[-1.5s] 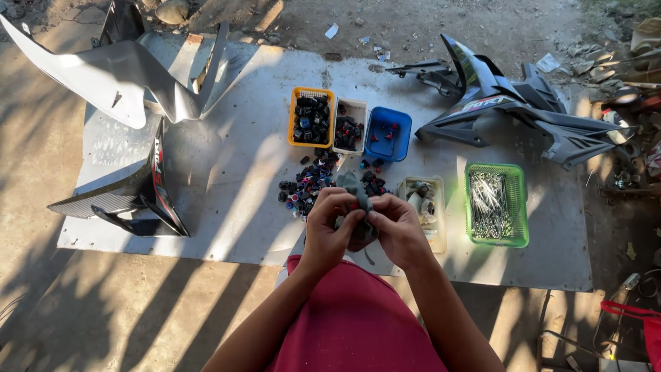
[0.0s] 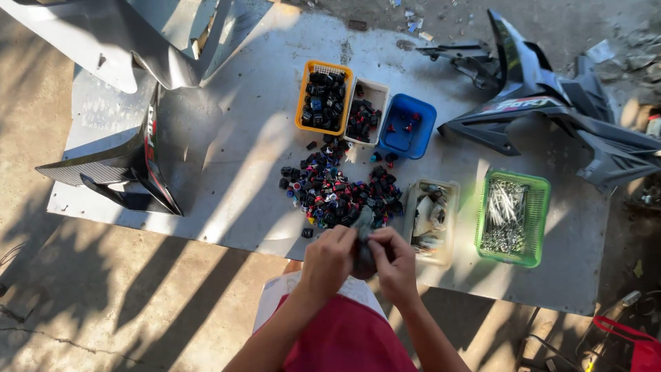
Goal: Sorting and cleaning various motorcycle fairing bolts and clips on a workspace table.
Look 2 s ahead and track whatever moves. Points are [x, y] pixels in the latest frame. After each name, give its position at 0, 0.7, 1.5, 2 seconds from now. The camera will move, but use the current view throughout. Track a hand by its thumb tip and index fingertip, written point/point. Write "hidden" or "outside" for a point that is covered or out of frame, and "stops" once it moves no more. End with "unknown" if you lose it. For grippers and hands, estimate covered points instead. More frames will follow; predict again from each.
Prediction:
grey cleaning rag: [362, 240] [356, 193] [367, 187] [364, 237]
small black and red clip: hidden hidden [358, 179] [354, 225]
left hand: [357, 235]/[356, 228] [347, 141]/[345, 141] [360, 184]/[364, 184] [352, 236]/[358, 224]
right hand: [366, 238]/[364, 237] [382, 172]/[375, 170] [374, 186]/[381, 175] [362, 234]/[361, 226]

